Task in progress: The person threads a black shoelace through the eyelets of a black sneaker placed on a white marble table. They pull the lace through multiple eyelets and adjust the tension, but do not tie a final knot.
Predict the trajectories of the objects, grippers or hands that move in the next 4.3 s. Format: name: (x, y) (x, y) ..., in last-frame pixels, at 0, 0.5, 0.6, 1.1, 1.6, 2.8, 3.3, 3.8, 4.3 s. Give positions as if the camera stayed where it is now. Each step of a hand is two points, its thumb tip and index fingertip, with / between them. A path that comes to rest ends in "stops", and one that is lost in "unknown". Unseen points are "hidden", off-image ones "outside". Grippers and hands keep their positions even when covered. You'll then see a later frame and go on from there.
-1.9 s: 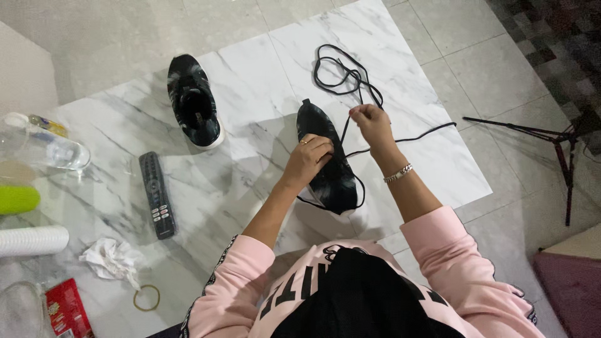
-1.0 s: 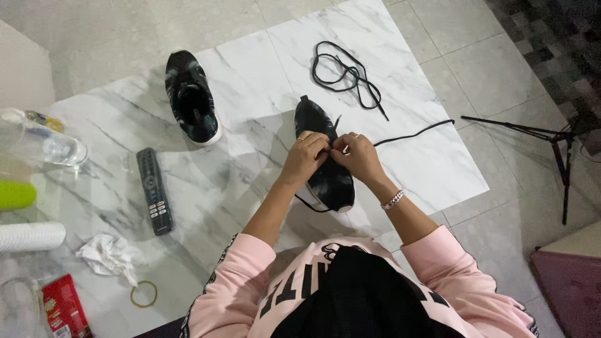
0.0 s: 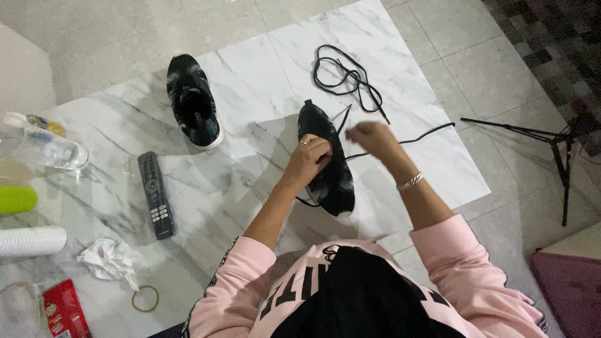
black patterned sneaker: (330, 166) (331, 163) (329, 161) (318, 142) (319, 145) (319, 145) (318, 154) (323, 150) (323, 150)
black shoelace: (357, 156) (388, 146) (390, 148) (390, 149) (349, 164) (347, 162) (352, 148) (391, 149) (357, 141)
left hand: (330, 159)/(329, 153) (328, 154)/(325, 148) (327, 151)/(325, 146) (330, 166)/(322, 156) (327, 170)/(321, 163) (329, 171)/(322, 166) (317, 179)/(297, 139) (331, 174)/(299, 139) (328, 176)/(297, 139)
right hand: (349, 133)/(351, 138) (337, 145)/(339, 148) (343, 143)/(343, 147) (341, 150)/(340, 140) (354, 133)/(355, 131) (351, 142)/(352, 140) (358, 151)/(357, 138) (342, 155)/(342, 152) (364, 139)/(366, 136)

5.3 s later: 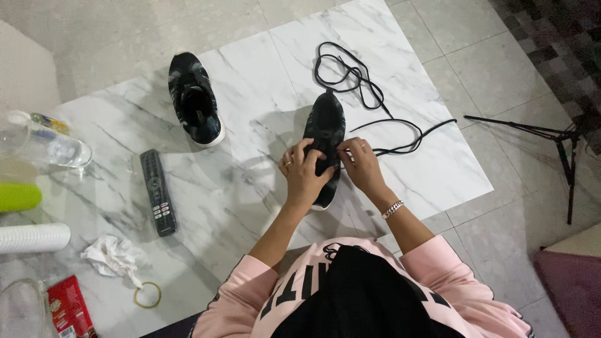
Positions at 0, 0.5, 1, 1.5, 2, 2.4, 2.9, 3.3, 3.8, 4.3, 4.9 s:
left hand: (332, 170)/(323, 160) (333, 166)/(327, 162) (304, 155)/(304, 149) (319, 158)/(320, 152) (328, 158)/(329, 154) (325, 158)/(327, 154) (338, 160)/(327, 145) (339, 163)/(330, 155) (301, 163)/(302, 152) (315, 165)/(311, 155) (325, 164)/(327, 157)
right hand: (341, 153)/(342, 148) (344, 147)/(346, 145) (359, 151)/(358, 143) (339, 179)/(334, 164) (341, 179)/(335, 165) (341, 178)/(334, 164) (348, 148)/(345, 139) (346, 146)/(349, 142) (357, 155)/(357, 152) (345, 169)/(347, 163) (337, 183)/(338, 175)

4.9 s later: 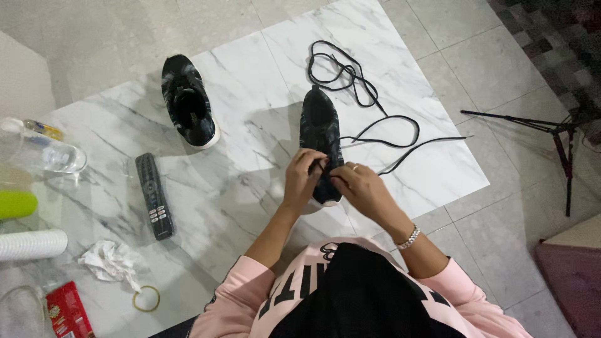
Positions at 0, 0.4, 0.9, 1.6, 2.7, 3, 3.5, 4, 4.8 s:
black patterned sneaker: (321, 143) (320, 149) (319, 150) (317, 149) (318, 149) (317, 148) (322, 152) (330, 154) (334, 152)
black shoelace: (393, 146) (375, 149) (383, 146) (384, 144) (387, 154) (386, 157) (384, 145) (374, 135) (381, 134)
left hand: (322, 163)/(323, 156) (301, 153)/(303, 148) (300, 150)/(301, 147) (299, 162)/(300, 160) (298, 160)/(300, 161) (297, 160)/(300, 159) (303, 161)/(302, 156) (325, 173)/(320, 168) (318, 160)/(329, 153)
right hand: (333, 181)/(334, 174) (375, 158)/(375, 155) (410, 151)/(411, 150) (445, 134)/(444, 127) (448, 124)/(447, 117) (455, 120)/(458, 126) (419, 131)/(417, 130) (380, 153)/(378, 149) (347, 184)/(346, 179)

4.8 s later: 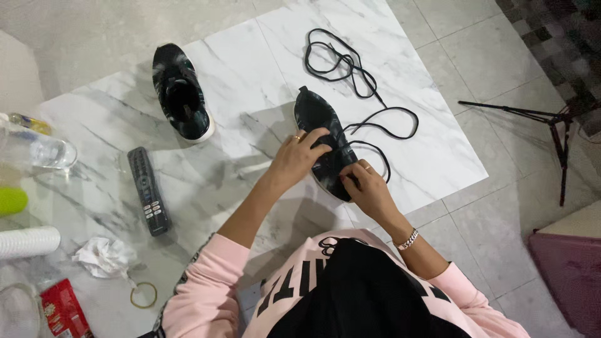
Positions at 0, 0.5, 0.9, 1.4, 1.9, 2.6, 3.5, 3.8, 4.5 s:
right hand: (343, 179)/(343, 174) (379, 154)/(380, 151) (326, 178)/(325, 170) (338, 164)/(340, 163) (335, 164)/(338, 162) (335, 164)/(339, 164) (337, 165)/(338, 162) stops

